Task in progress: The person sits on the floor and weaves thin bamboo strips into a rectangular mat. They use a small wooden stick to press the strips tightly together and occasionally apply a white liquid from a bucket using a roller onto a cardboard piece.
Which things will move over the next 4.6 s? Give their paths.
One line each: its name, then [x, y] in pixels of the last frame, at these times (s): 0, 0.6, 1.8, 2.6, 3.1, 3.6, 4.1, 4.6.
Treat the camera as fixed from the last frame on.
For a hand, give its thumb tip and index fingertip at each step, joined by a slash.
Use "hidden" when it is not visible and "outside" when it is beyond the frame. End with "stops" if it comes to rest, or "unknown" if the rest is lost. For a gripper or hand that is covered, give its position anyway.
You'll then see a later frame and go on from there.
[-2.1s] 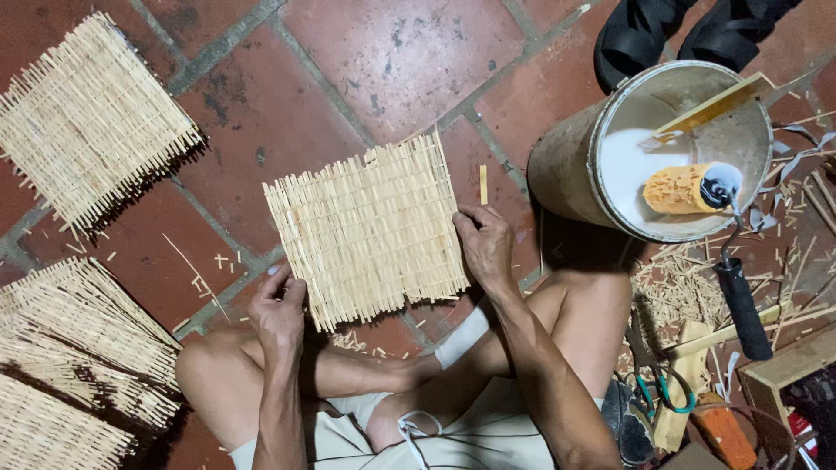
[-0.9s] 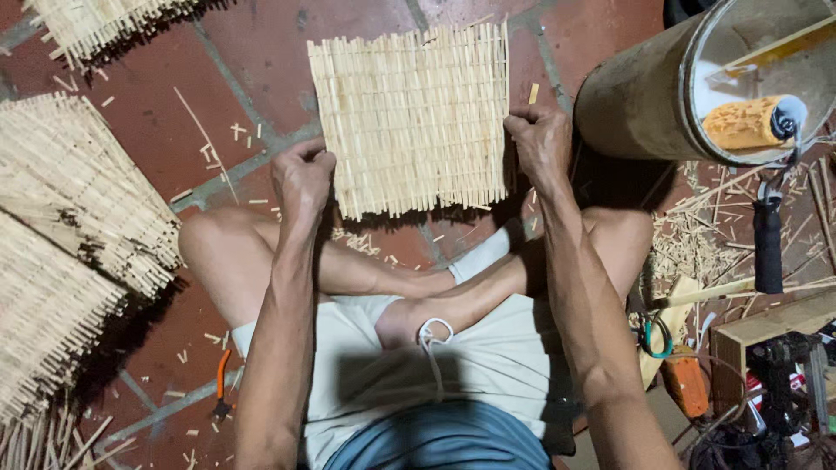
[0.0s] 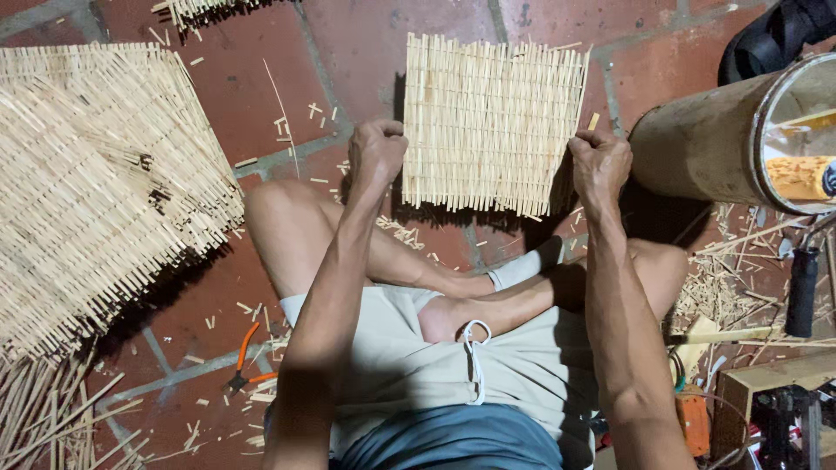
square woven bamboo mat: [490, 125] [493, 133] [487, 137] [477, 140] [479, 140] [480, 141] [492, 134] [498, 134]
left hand: [397, 139]/[400, 129] [398, 149]/[398, 139] [392, 160]/[388, 154] [365, 169]/[361, 160] [374, 164]/[367, 157] [383, 161]/[378, 155] [399, 154]/[397, 146] [413, 153]/[412, 148]
right hand: [575, 139]/[578, 130] [577, 147]/[577, 143] [570, 175]/[565, 157] [555, 177]/[555, 153] [561, 175]/[557, 148] [562, 186]/[558, 161] [568, 168]/[575, 149] [576, 162]/[584, 149]

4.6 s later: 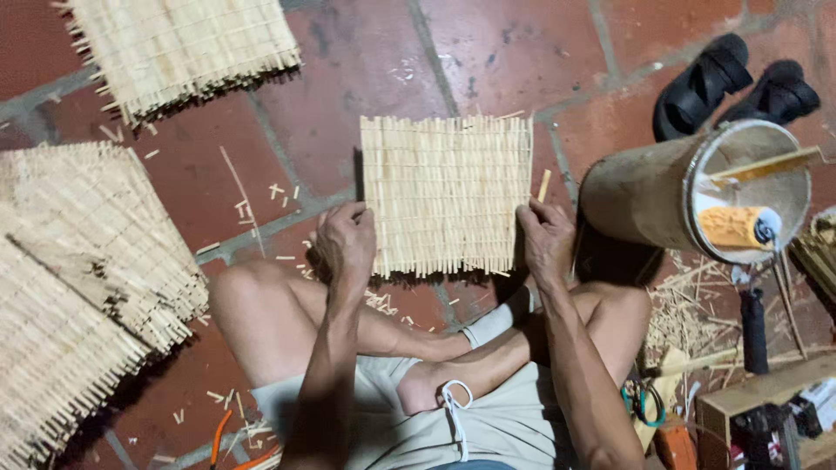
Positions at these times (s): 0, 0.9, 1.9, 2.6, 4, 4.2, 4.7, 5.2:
small flat bamboo stick: [543, 191] [543, 191] [515, 209] [547, 81] [496, 82] [470, 87] [464, 78] [448, 88]
left hand: [369, 213]/[367, 208] [457, 212]/[433, 169] [455, 209]/[429, 166] [486, 233]/[482, 193] [492, 238]/[485, 197] stops
right hand: [523, 209]/[530, 196] [485, 207]/[478, 193] [505, 216]/[514, 220] [544, 65]/[533, 83] [492, 67]/[486, 82] [463, 72]/[459, 89] [459, 61]/[452, 77] [444, 69]/[440, 85]

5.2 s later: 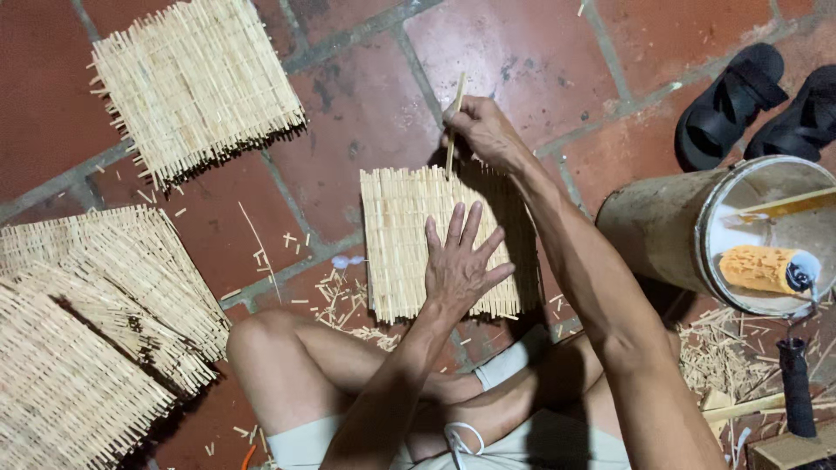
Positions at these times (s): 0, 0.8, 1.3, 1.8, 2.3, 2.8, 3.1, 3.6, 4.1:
small flat bamboo stick: [455, 125] [454, 100] [421, 111] [415, 120] [408, 118] [416, 120] [411, 109] [399, 117] [400, 119]
left hand: [513, 269]/[500, 230] [510, 269]/[497, 235] [468, 264]/[466, 215] [469, 271]/[468, 219] [469, 270]/[463, 221] [472, 269]/[467, 217] [472, 270]/[464, 224] stops
right hand: [451, 107]/[447, 122] [445, 85]/[441, 100] [414, 96]/[414, 110] [411, 105]/[411, 118] [398, 116]/[395, 131] [410, 109]/[407, 124] [405, 94]/[402, 109] [391, 104]/[390, 119] [396, 102]/[396, 117]

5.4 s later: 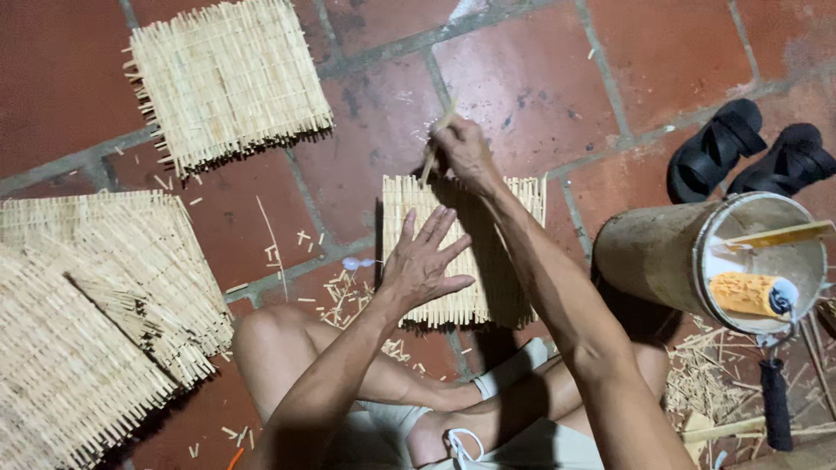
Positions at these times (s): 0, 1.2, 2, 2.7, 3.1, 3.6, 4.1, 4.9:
small flat bamboo stick: [438, 141] [545, 305] [509, 362] [495, 362] [479, 354] [470, 352] [505, 354] [482, 351]
left hand: [474, 282]/[468, 237] [465, 287]/[466, 240] [498, 291]/[512, 256] [499, 287]/[515, 254] [504, 285]/[520, 253] stops
right hand: [428, 133]/[425, 146] [543, 293]/[531, 303] [505, 350]/[502, 352] [492, 356]/[489, 350] [476, 348]/[473, 344] [468, 355]/[467, 349] [502, 347]/[505, 357] [478, 345]/[481, 353]

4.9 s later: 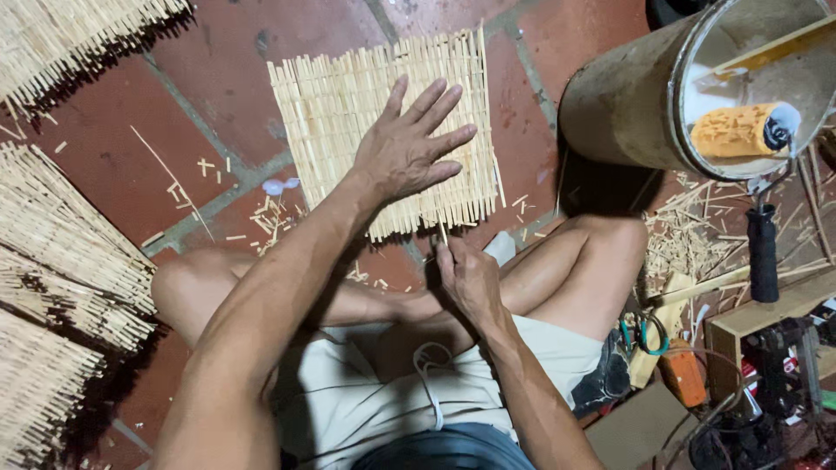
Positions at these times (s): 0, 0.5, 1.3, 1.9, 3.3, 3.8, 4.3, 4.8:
small flat bamboo stick: [447, 249] [442, 245] [411, 247] [408, 253] [379, 252] [366, 251] stops
left hand: [461, 174]/[475, 132] [460, 157]/[471, 114] [414, 173]/[424, 120] [415, 172]/[427, 118] [422, 173]/[434, 116] stops
right hand: [441, 244]/[447, 251] [440, 248]/[437, 240] [406, 250]/[410, 244] [404, 256]/[407, 255] [373, 253]/[377, 252] [360, 254]/[363, 253] [359, 257]/[357, 252] [363, 254]/[369, 256]

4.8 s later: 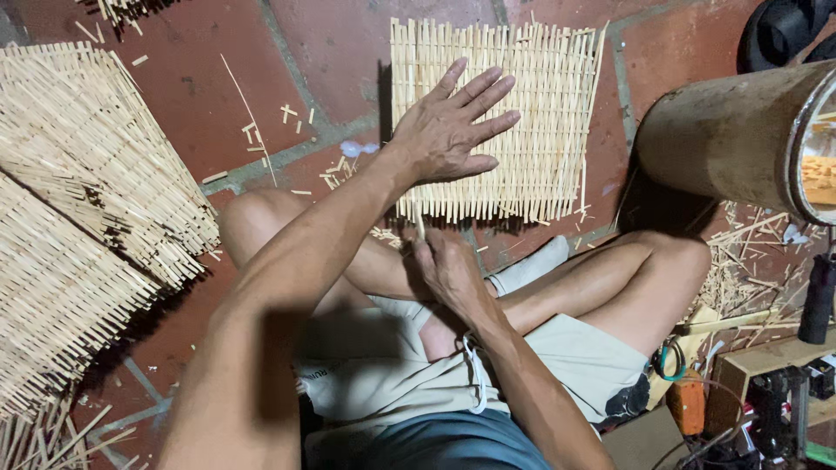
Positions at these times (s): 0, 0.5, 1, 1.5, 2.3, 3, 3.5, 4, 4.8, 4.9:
small flat bamboo stick: [422, 238] [436, 238] [465, 244] [459, 248] [465, 243] [494, 248] [502, 253] [528, 244] [560, 5] [556, 10]
left hand: [494, 169]/[521, 116] [492, 170]/[518, 117] [485, 173]/[510, 128] [484, 175]/[508, 128] [483, 175]/[505, 132] [508, 171]/[503, 126] [502, 186]/[517, 138] [502, 188]/[515, 141] [517, 201]/[532, 151] [519, 202]/[533, 151]
right hand: [419, 239]/[422, 242] [430, 238]/[438, 244] [464, 243]/[467, 245] [455, 243]/[463, 251] [461, 240]/[468, 246] [491, 245]/[493, 244] [502, 252]/[502, 250] [527, 244]/[523, 239] outside/[553, 4] outside/[547, 10]

